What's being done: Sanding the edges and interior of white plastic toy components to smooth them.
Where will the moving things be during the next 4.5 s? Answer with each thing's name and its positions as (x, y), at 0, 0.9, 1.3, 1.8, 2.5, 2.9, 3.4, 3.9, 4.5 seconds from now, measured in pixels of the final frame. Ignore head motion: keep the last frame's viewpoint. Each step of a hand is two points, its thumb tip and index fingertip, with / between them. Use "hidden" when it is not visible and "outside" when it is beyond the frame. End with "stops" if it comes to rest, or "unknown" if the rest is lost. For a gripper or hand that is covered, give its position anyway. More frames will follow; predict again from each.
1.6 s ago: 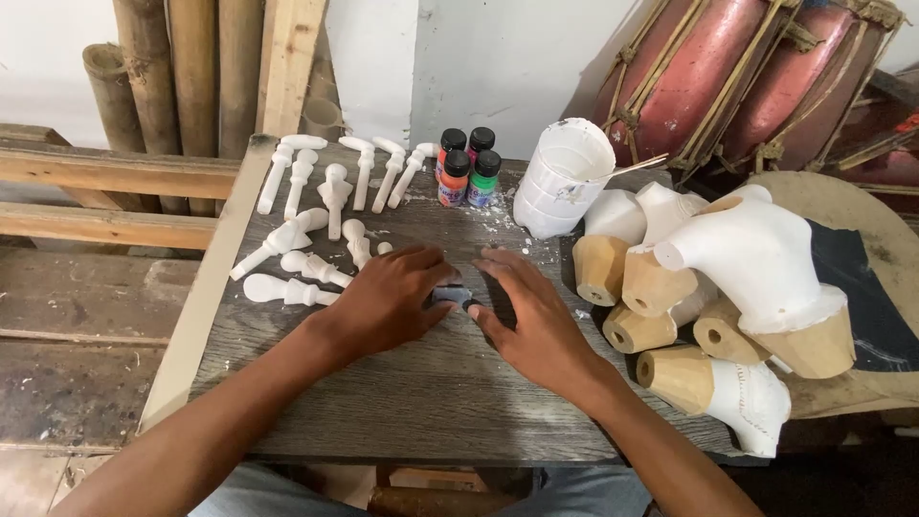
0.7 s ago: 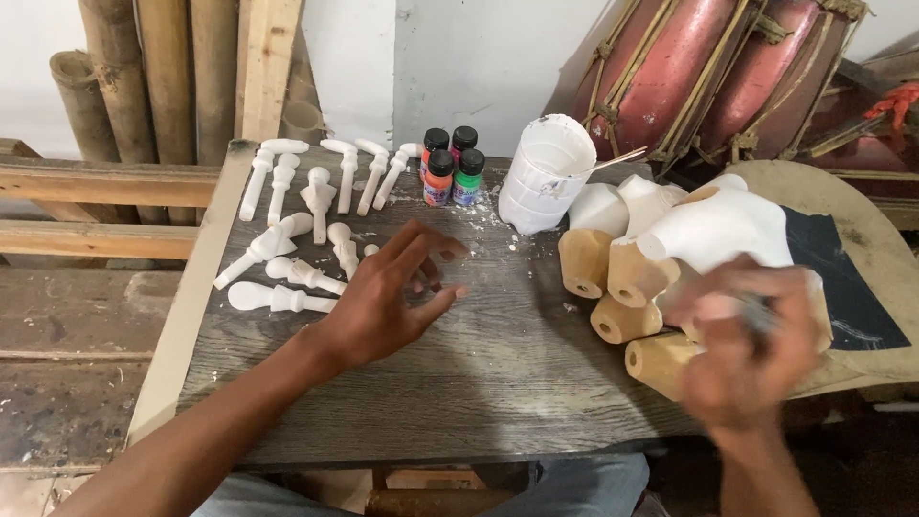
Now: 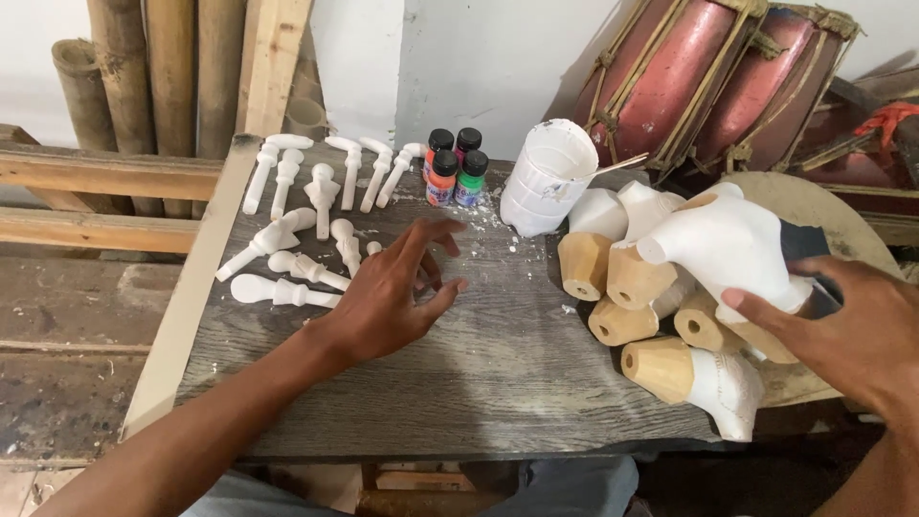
white-painted wooden puppet torso: (729, 258) (529, 235) (465, 226) (459, 229) (451, 227) (456, 223) (458, 237) (469, 235) (476, 249)
small folded gray sandpaper: (818, 299) (614, 285) (530, 271) (501, 289) (508, 273) (526, 254) (529, 239) (527, 243) (543, 247)
left hand: (462, 288)/(461, 230) (477, 307)/(489, 260) (461, 268)/(454, 289) (480, 277)/(452, 273) (471, 279)/(441, 205) (468, 279)/(445, 206) (471, 289)/(451, 202) (476, 294)/(455, 202) (478, 300)/(460, 215)
right hand: (730, 291)/(794, 271) (533, 289)/(586, 238) (468, 277)/(518, 243) (454, 288)/(491, 269) (488, 276)/(487, 239) (502, 258)/(496, 225) (520, 254)/(530, 212) (512, 258)/(522, 228) (538, 258)/(549, 253)

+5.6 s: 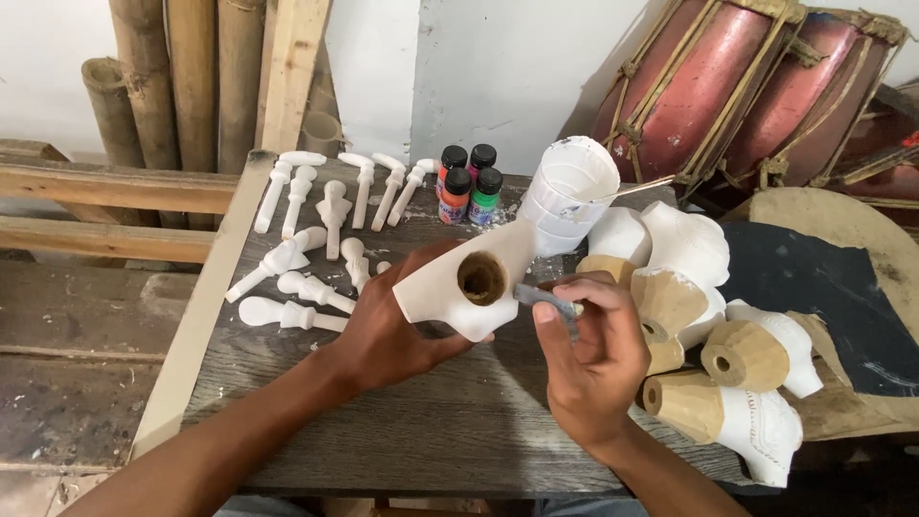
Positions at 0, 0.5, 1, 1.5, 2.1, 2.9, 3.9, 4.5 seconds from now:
small folded gray sandpaper: (547, 302) (542, 297) (537, 298) (524, 309) (524, 312) (518, 317) (529, 314) (517, 321)
right hand: (546, 309)/(560, 297) (533, 304)/(534, 289) (528, 302)/(524, 290) (519, 317)/(521, 305) (517, 319)/(517, 304) (512, 326)/(514, 309) (520, 318)/(524, 306) (512, 328)/(515, 313)

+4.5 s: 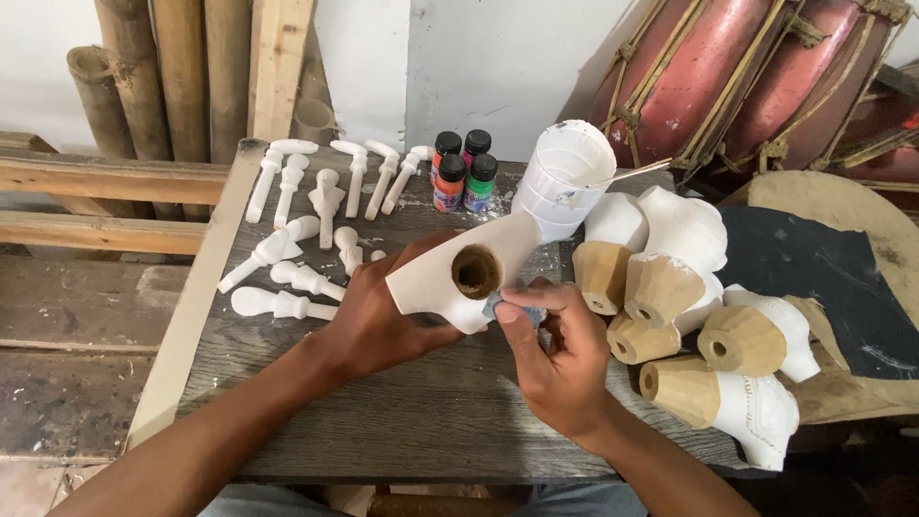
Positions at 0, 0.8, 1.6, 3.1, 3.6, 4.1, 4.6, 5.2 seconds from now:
small folded gray sandpaper: (511, 307) (509, 308) (528, 299) (516, 306) (540, 291) (524, 286) (534, 279) (520, 297)
right hand: (506, 315)/(509, 299) (500, 314)/(508, 299) (521, 300)/(525, 287) (510, 314)/(516, 298) (531, 300)/(552, 257) (498, 309)/(518, 279) (531, 282)/(531, 268) (515, 297)/(515, 274)

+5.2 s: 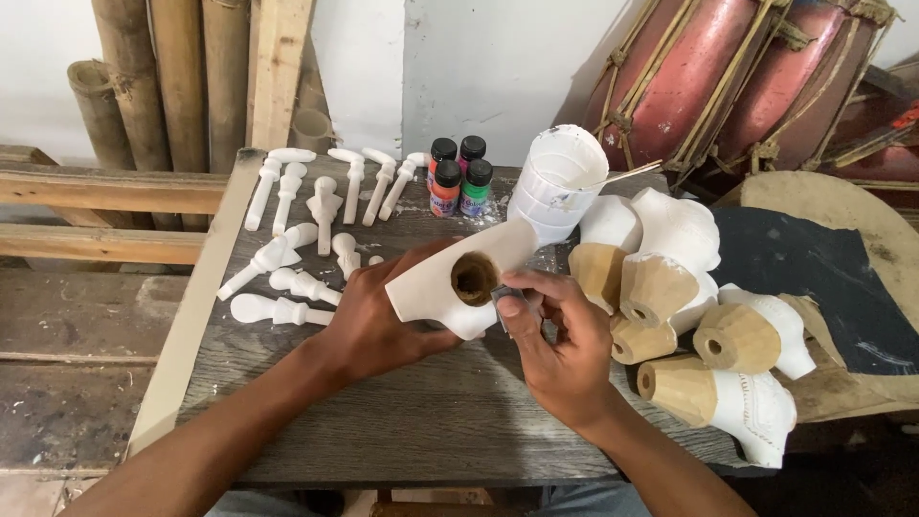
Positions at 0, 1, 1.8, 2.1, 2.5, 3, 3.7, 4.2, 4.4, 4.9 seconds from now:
small folded gray sandpaper: (514, 299) (516, 299) (502, 293) (495, 298) (492, 292) (493, 290) (496, 304) (497, 295) (502, 308) (510, 308)
left hand: (459, 328)/(452, 246) (465, 332)/(452, 241) (466, 299)/(444, 231) (418, 270)/(447, 238) (411, 289)/(447, 232) (393, 282)/(447, 234) (389, 283)/(449, 238) (390, 297)/(450, 238) (396, 293)/(457, 241) (459, 304)/(438, 225)
right hand: (509, 299)/(509, 276) (510, 315)/(517, 293) (511, 311)/(517, 298) (508, 306)/(509, 306) (507, 299)/(506, 299) (508, 296)/(504, 299) (498, 315)/(495, 309) (505, 305)/(503, 301) (495, 319)/(489, 314) (494, 319)/(502, 296)

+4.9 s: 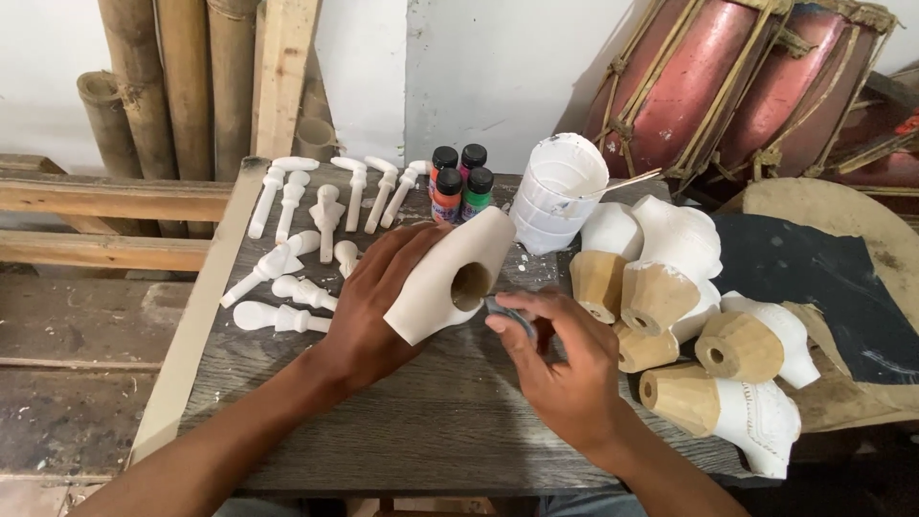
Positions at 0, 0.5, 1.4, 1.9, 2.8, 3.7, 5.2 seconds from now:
white-painted wooden puppet torso: (448, 276) (452, 286) (456, 289) (451, 288) (451, 289) (454, 294) (449, 297)
left hand: (459, 311)/(438, 232) (465, 321)/(446, 242) (468, 324)/(451, 246) (463, 320)/(443, 248) (463, 316)/(440, 244) (464, 309)/(444, 247) (442, 275)/(453, 242)
right hand: (494, 326)/(502, 303) (517, 311)/(519, 301) (510, 315)/(525, 299) (491, 329)/(504, 327) (511, 308)/(524, 304) (504, 324)/(512, 325) (515, 311)/(515, 306)

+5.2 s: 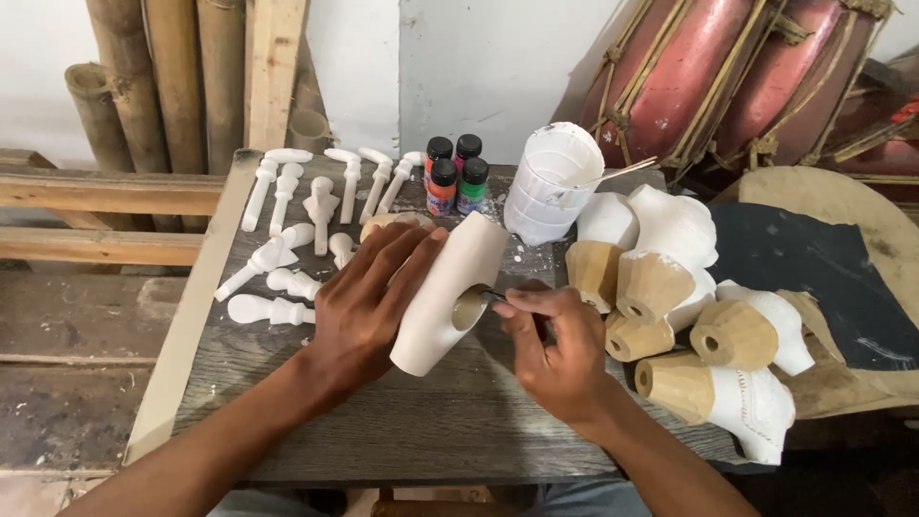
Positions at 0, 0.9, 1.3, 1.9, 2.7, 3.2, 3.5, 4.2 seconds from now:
small folded gray sandpaper: (497, 296) (518, 295) (513, 312) (511, 301) (503, 313) (497, 318) (508, 311) (513, 294)
left hand: (437, 268)/(448, 235) (476, 291)/(428, 230) (453, 276)/(429, 227) (455, 305)/(436, 240) (474, 339)/(449, 243) (473, 340)/(450, 244) (473, 342)/(448, 244) (467, 337)/(454, 234)
right hand: (512, 304)/(512, 298) (528, 310)/(530, 295) (505, 323)/(514, 288) (504, 309)/(517, 299) (506, 327)/(519, 327) (497, 332)/(514, 337) (507, 323)/(514, 324) (517, 294)/(524, 296)

